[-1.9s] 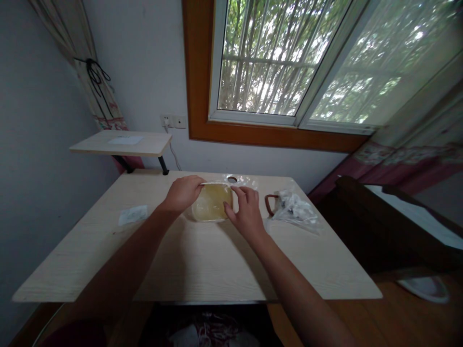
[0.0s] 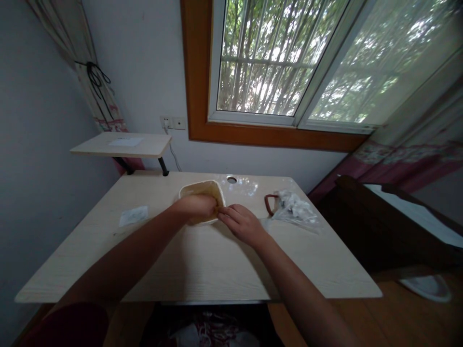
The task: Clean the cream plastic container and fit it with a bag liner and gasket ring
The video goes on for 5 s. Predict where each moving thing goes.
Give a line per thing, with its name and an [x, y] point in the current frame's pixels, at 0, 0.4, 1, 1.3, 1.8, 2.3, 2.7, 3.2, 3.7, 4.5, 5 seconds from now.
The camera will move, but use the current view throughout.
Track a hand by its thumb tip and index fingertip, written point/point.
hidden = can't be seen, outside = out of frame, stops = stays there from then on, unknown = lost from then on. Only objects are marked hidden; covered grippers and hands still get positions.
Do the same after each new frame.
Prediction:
cream plastic container: [202, 201] [208, 198] [210, 199] [207, 200] [211, 204] [210, 202] [209, 201] [211, 197] [211, 197] [209, 202] [212, 204]
clear bag liner: [202, 200] [208, 197] [210, 198] [207, 200] [211, 204] [209, 202] [208, 201] [210, 197] [211, 197] [209, 202] [212, 204]
left hand: [213, 210]/[210, 215] [218, 209]/[214, 213] [211, 218]/[206, 215] [197, 185]/[198, 176] [201, 187]/[200, 189] [199, 185]/[199, 187] [201, 186]/[202, 181] [203, 218]/[200, 218] [201, 220]/[199, 216] [195, 187]/[203, 180] [199, 189]/[206, 184]
right hand: [224, 220]/[216, 217] [226, 218]/[219, 214] [227, 218]/[221, 214] [224, 220]/[217, 216] [214, 221]/[214, 212] [218, 220]/[224, 213] [224, 217]/[226, 213] [224, 217]/[225, 213] [224, 217]/[226, 212] [222, 224]/[221, 219] [222, 194]/[221, 186]

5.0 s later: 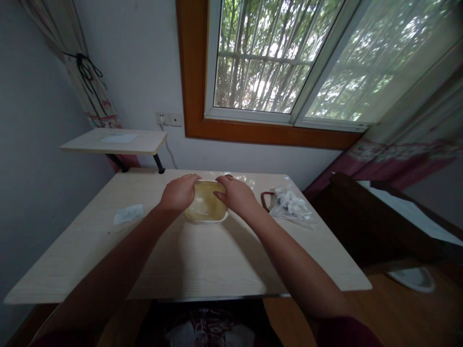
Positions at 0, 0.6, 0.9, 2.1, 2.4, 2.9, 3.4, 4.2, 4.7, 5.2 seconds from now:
cream plastic container: [207, 201] [208, 204] [207, 203] [205, 195] [204, 193] [204, 193] [203, 194] [201, 199] stops
clear bag liner: [207, 201] [207, 204] [206, 203] [202, 193] [201, 193] [201, 193] [201, 193] [199, 199] [201, 202] [204, 199]
left hand: [194, 186]/[201, 181] [197, 187]/[197, 189] [196, 186]/[196, 188] [178, 180]/[182, 177] [182, 186]/[179, 180] [180, 189]/[183, 183] [206, 210]/[202, 211] [202, 222]/[192, 222] [203, 226]/[193, 222] [206, 219]/[201, 211]
right hand: [217, 191]/[217, 184] [225, 191]/[220, 186] [223, 201]/[219, 185] unknown

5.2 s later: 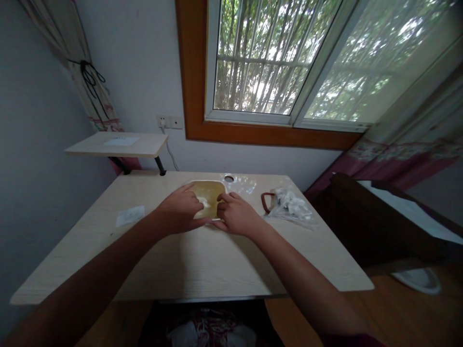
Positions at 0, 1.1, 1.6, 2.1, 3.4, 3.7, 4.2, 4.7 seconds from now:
left hand: [207, 220]/[202, 212] [195, 186]/[200, 190] [191, 186]/[207, 186] [184, 193]/[186, 174] [205, 220]/[189, 184] [206, 218]/[191, 187] [205, 217]/[188, 186] [191, 226]/[175, 189]
right hand: [211, 224]/[220, 217] [222, 190]/[218, 176] [224, 183]/[219, 174] [225, 183]/[220, 175] [212, 222]/[217, 186] [210, 221]/[216, 187] [212, 221]/[216, 186] [240, 197]/[236, 194]

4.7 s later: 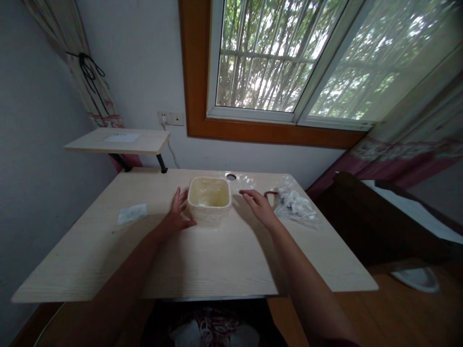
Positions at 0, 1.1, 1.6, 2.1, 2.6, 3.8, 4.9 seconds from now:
brown gasket ring: [271, 199] [262, 199] [261, 191] [252, 189] [259, 188] [262, 193] [214, 188]
plastic bag of white tissues: [295, 204] [285, 200] [275, 200] [262, 206] [264, 206] [277, 205] [281, 200]
left hand: [195, 225]/[178, 187] [203, 220]/[189, 187] stops
right hand: [245, 196]/[240, 192] [262, 202]/[261, 196] [260, 195]/[261, 187] [259, 186]/[262, 182] [265, 187]/[267, 184] [267, 196]/[265, 193] [226, 212]/[216, 206]

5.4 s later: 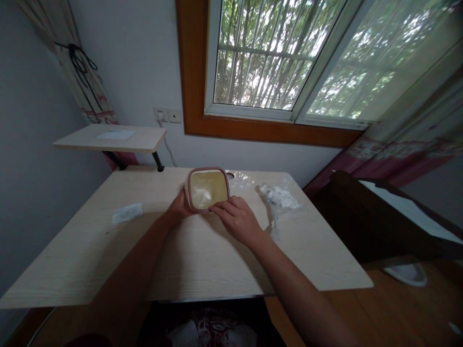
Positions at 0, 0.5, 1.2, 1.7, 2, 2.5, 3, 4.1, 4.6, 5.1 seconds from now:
brown gasket ring: [208, 189] [221, 179] [245, 183] [239, 185] [228, 183] [220, 187] [211, 182] stops
right hand: [217, 214]/[209, 209] [221, 206]/[213, 196] [242, 194]/[240, 188] [233, 199]/[230, 192] [221, 205]/[216, 196] [218, 206]/[214, 198] [238, 194]/[234, 185] [231, 191]/[226, 186] [230, 193]/[227, 187] [228, 194]/[227, 189]

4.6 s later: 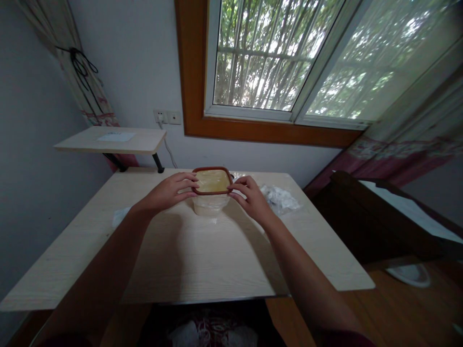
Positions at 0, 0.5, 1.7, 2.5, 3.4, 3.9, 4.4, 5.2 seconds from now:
left hand: [195, 194]/[200, 189] [196, 195]/[200, 188] [196, 174]/[199, 166] [197, 177]/[201, 168] [196, 178]/[202, 169] [196, 177]/[200, 170] [195, 176]/[201, 171] [192, 171]/[195, 169]
right hand: [230, 194]/[227, 189] [228, 196]/[227, 190] [226, 178]/[221, 168] [228, 181]/[222, 169] [228, 182]/[222, 169] [236, 178]/[228, 169] [233, 187]/[227, 173] [225, 188]/[225, 171]

